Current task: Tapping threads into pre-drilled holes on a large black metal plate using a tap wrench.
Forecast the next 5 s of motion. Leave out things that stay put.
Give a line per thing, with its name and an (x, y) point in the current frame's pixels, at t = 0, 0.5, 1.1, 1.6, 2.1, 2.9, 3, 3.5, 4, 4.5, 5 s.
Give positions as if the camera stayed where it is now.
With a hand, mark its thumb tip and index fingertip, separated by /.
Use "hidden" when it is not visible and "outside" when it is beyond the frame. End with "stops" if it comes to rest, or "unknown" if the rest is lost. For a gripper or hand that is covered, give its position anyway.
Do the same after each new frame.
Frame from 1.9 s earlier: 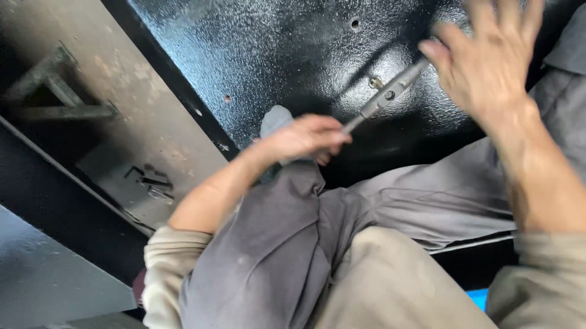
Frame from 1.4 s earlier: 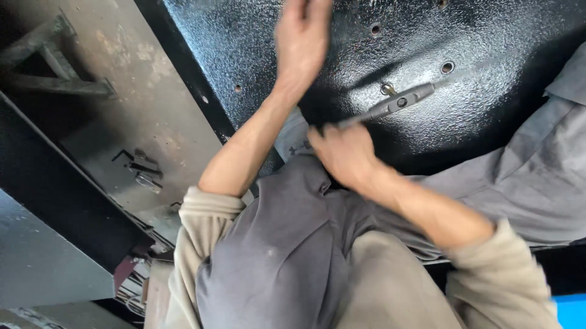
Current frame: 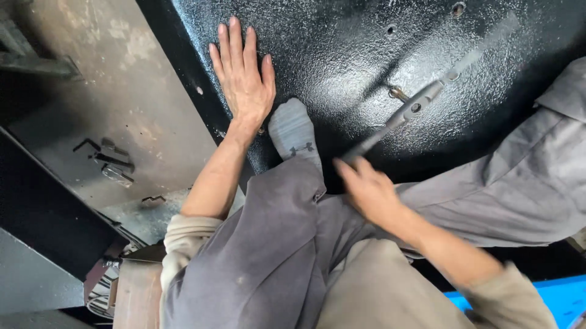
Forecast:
right hand: (354, 179)/(348, 155) (464, 141)/(471, 144) (516, 50)/(527, 47) (393, 57)/(392, 30) (360, 156)/(351, 157) (460, 64)/(479, 39) (402, 64)/(399, 44) (381, 104)/(384, 95) (390, 166)/(386, 151) (409, 178)/(403, 165) (402, 127)/(467, 76)

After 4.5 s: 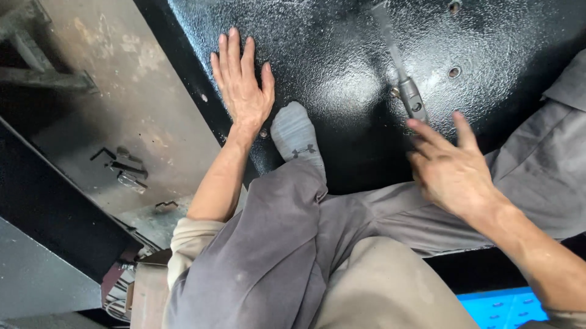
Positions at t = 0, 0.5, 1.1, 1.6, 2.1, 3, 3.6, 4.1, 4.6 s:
steel tap wrench with tap: (415, 104) (419, 103) (418, 105) (417, 104) (428, 106) (488, 93) (503, 77) (497, 89) (495, 85)
left hand: (265, 66)/(248, 39) (267, 65)/(251, 38) (266, 66)/(250, 40) (265, 66)/(249, 40) (267, 64)/(250, 38) (266, 64)/(251, 38) (429, 149)/(425, 142) (404, 110)/(406, 104) (341, 57)/(331, 37)
right hand: (413, 174)/(407, 161) (403, 123)/(466, 68) (424, 121)/(468, 98) (414, 111)/(409, 89) (417, 130)/(397, 115) (470, 91)/(476, 75) (475, 65)/(496, 65) (480, 103)/(491, 78) (478, 89)/(555, 48)

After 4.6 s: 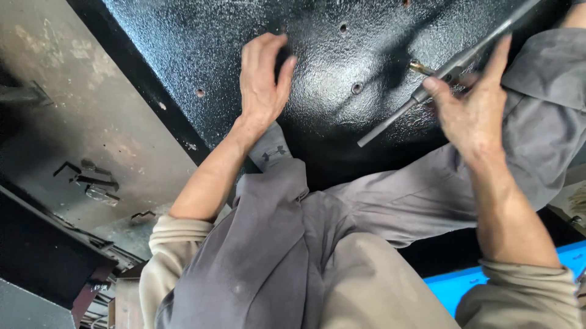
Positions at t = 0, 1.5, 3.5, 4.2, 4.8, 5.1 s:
steel tap wrench with tap: (443, 77) (439, 81) (434, 79) (432, 81) stops
left hand: (294, 56)/(281, 36) (287, 61)/(284, 52) (284, 66)/(283, 56) (281, 69)/(282, 60) (284, 70)/(286, 62) (286, 69)/(286, 59)
right hand: (427, 82)/(493, 39) (463, 107)/(490, 78) (440, 148)/(450, 133) (504, 102)/(508, 105) (509, 20)/(516, 19) (361, 155)/(368, 136)

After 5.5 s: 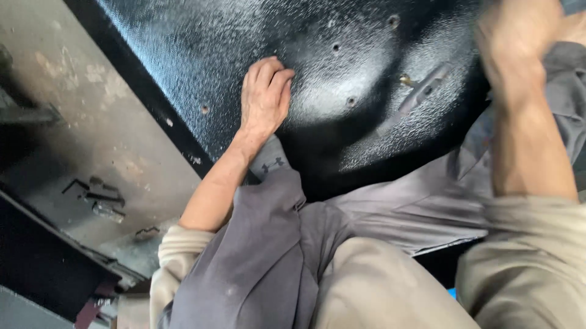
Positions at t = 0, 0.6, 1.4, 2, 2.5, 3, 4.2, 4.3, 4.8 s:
right hand: (513, 30)/(511, 19) (352, 85)/(342, 90) (473, 107)/(475, 107) (434, 104)/(423, 113) (411, 123)/(424, 110) (416, 122)/(430, 96) (412, 106)/(462, 68) (412, 108)/(479, 68) (418, 81)/(436, 76)

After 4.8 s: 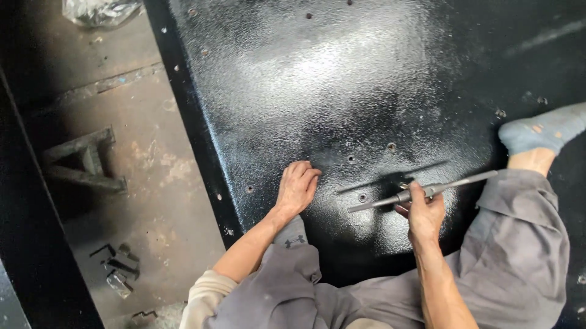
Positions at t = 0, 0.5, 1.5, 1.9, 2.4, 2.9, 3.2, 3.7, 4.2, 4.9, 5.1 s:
steel tap wrench with tap: (421, 192) (421, 194) (427, 189) (427, 190) (438, 182) (417, 146) (416, 146) (412, 143) (409, 144) (417, 146) (413, 139)
left hand: (315, 178)/(317, 171) (316, 178)/(318, 173) (317, 176)/(319, 171) (318, 175)/(320, 170) (317, 175)/(319, 169) (317, 174)/(319, 168) (317, 173)/(319, 167) (351, 184)/(348, 174) (403, 200)/(405, 203) (325, 150)/(329, 152) (321, 161)/(320, 156)
right hand: (414, 184)/(430, 184) (427, 207)/(432, 184) (436, 198)/(418, 178) (422, 195)/(415, 179) (435, 187)/(423, 184) (412, 146)/(418, 142) (409, 147)/(418, 142) (397, 143)/(405, 138) (415, 148)/(405, 126) (404, 148)/(414, 142) (398, 141)/(408, 139)

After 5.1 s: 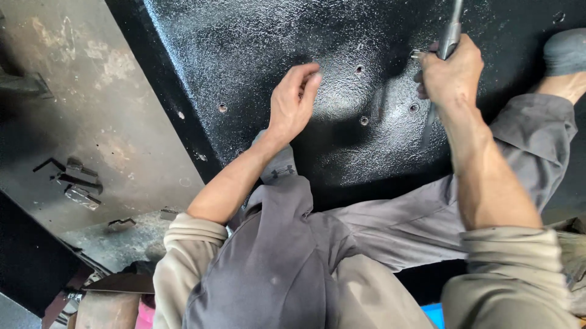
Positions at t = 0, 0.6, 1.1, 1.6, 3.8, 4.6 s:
steel tap wrench with tap: (446, 50) (443, 64) (449, 52) (447, 63) (453, 48) hidden
left hand: (319, 76)/(317, 68) (323, 91)/(321, 80) (313, 105)/(312, 91) (307, 114)/(302, 96) (308, 114)/(303, 85) (310, 113)/(305, 81)
right hand: (425, 51)/(437, 50) (460, 63)/(436, 40) (435, 65)/(456, 60) (381, 143)/(380, 127) (513, 86)/(509, 90) unknown

